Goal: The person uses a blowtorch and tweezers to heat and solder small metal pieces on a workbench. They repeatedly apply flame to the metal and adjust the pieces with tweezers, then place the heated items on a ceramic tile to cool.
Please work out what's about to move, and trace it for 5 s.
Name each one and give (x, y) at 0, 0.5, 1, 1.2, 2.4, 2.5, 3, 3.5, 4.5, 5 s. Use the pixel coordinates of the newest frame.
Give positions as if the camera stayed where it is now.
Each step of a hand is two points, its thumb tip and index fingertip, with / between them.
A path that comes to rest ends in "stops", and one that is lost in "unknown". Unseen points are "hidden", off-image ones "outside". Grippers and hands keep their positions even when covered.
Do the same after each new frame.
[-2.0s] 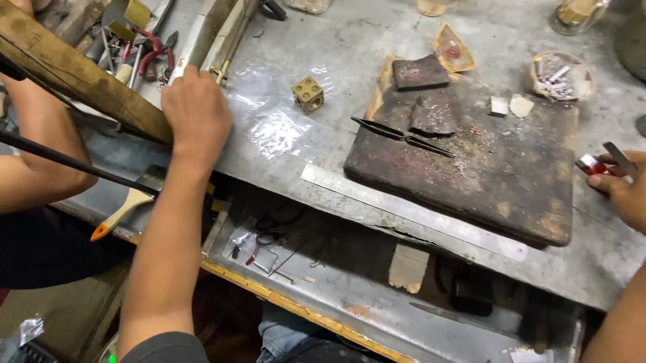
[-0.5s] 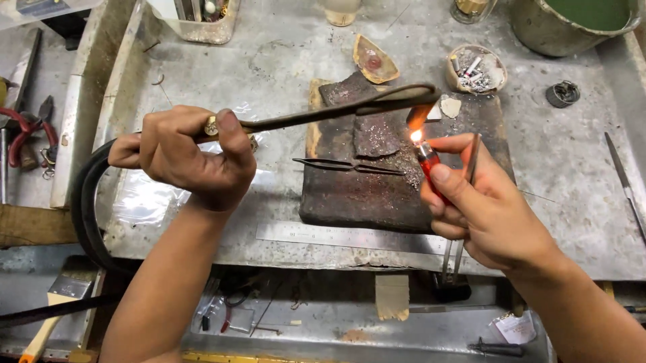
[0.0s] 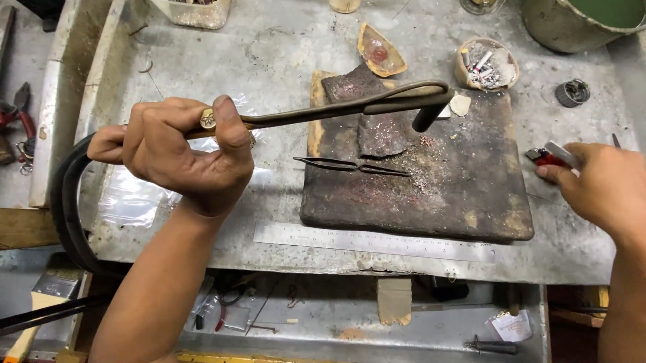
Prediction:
brass blowtorch: (288, 117) (289, 103) (292, 119) (296, 122) (295, 112) (297, 115) (305, 127) (307, 124) (299, 134) (303, 133)
red lighter: (545, 158) (542, 159) (548, 192) (497, 195) (552, 177) hidden hidden hidden hidden hidden
long steel tweezers: (565, 156) (555, 158) (598, 209) (532, 220) (551, 112) (535, 105) (512, 124) (509, 127) (485, 97) (482, 99)
left hand: (217, 102)/(206, 127) (217, 101)/(213, 120) (219, 110)/(212, 128) (218, 111)/(214, 131) (217, 104)/(219, 118) (219, 106)/(220, 122) (240, 105)/(234, 121) (238, 108)/(228, 122) (223, 123)/(209, 120) (236, 120)/(221, 122)
right hand: (540, 167)/(565, 174) (538, 169)/(546, 155) (548, 200)/(542, 133) (502, 197)/(484, 159) (630, 73)/(553, 103) (502, 121)/(527, 102) (485, 148)/(492, 133) (480, 150)/(491, 135) (461, 115)/(472, 103) (462, 112)/(470, 100)

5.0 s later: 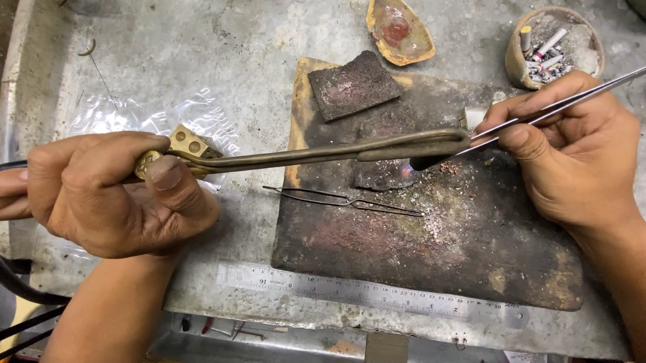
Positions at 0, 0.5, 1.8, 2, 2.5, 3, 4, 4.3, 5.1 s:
brass blowtorch: (273, 159) (270, 160) (264, 165) (264, 165) (263, 164) (276, 179) (292, 203) stops
long steel tweezers: (540, 116) (541, 115) (535, 120) (534, 121) (533, 121) (546, 138) (567, 156) (563, 156) (552, 163)
left hand: (164, 155)/(156, 147) (140, 158)/(133, 145) (130, 169)/(121, 151) (131, 170)/(128, 145) (134, 169)/(125, 144) (154, 174)/(136, 157) (169, 205)/(168, 175) (182, 204)/(171, 177) (183, 197)/(162, 176)
right hand: (506, 133)/(521, 114) (503, 133)/(520, 117) (491, 136)/(517, 121) (491, 136)/(516, 121) (493, 137)/(515, 123) (525, 154)/(542, 132) (526, 178)/(549, 151) (522, 174)/(548, 151) (526, 180)/(545, 152)

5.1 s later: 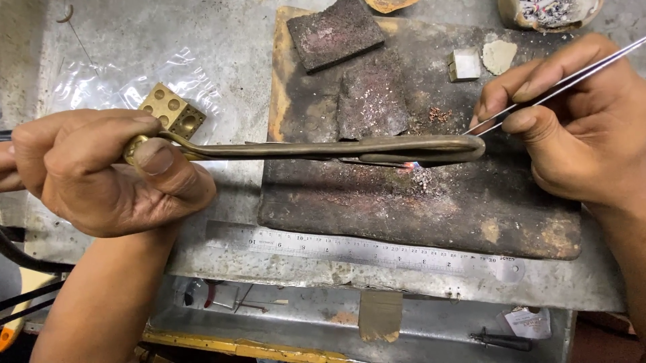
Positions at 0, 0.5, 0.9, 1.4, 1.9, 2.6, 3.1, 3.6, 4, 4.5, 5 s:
left hand: (158, 142)/(137, 124) (147, 140)/(135, 126) (144, 136)/(136, 122) (152, 145)/(139, 131) (148, 150)/(137, 127) (151, 153)/(137, 128) (144, 152)/(136, 128) (144, 142)/(131, 119) (142, 135)/(126, 117) (156, 149)/(140, 129) (154, 145)/(139, 129)

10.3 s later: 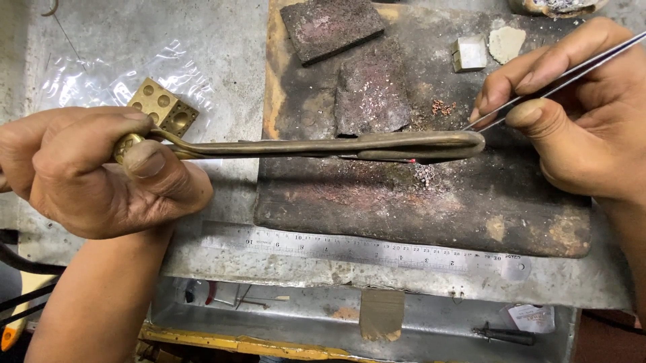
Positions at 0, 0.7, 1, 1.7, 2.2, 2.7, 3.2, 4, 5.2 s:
brass blowtorch: (275, 148) (246, 86) (249, 83) (283, 163) (280, 158) (287, 162) (282, 157) (281, 152) (280, 145)
long steel tweezers: (545, 90) (578, 68) (582, 99) (566, 136) (567, 136) (563, 137) (561, 136) stops
left hand: (141, 139)/(128, 122) (91, 77)/(115, 86) (112, 65)/(127, 78) (189, 162)/(171, 135) (183, 144)/(159, 122) (192, 152)/(162, 129) (167, 134)/(161, 120) (174, 138)/(157, 119) (165, 127)/(158, 109)
right hand: (522, 109)/(542, 79) (599, 58)/(605, 40) (562, 105)/(572, 92) (531, 142)/(562, 134) stops

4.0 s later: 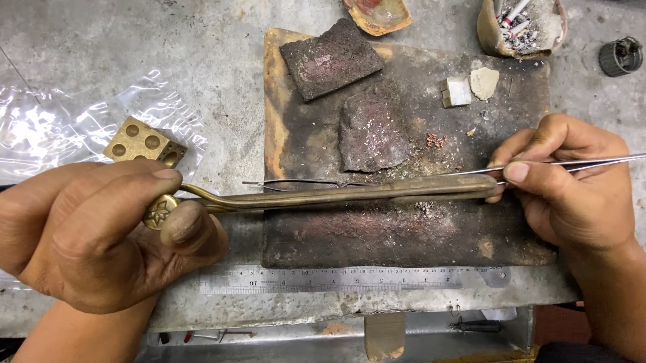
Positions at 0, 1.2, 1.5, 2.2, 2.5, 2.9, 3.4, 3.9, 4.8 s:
brass blowtorch: (295, 199) (290, 189) (291, 191) (291, 198) (292, 198) (291, 197) (289, 187) (290, 200) (290, 196)
left hand: (181, 194)/(158, 174) (166, 181)/(156, 161) (172, 188)/(153, 165) (187, 197)/(156, 174) (178, 194)/(158, 171) (184, 195)/(155, 173) (176, 182)/(155, 157) (191, 192)/(159, 174) (189, 188)/(158, 172)

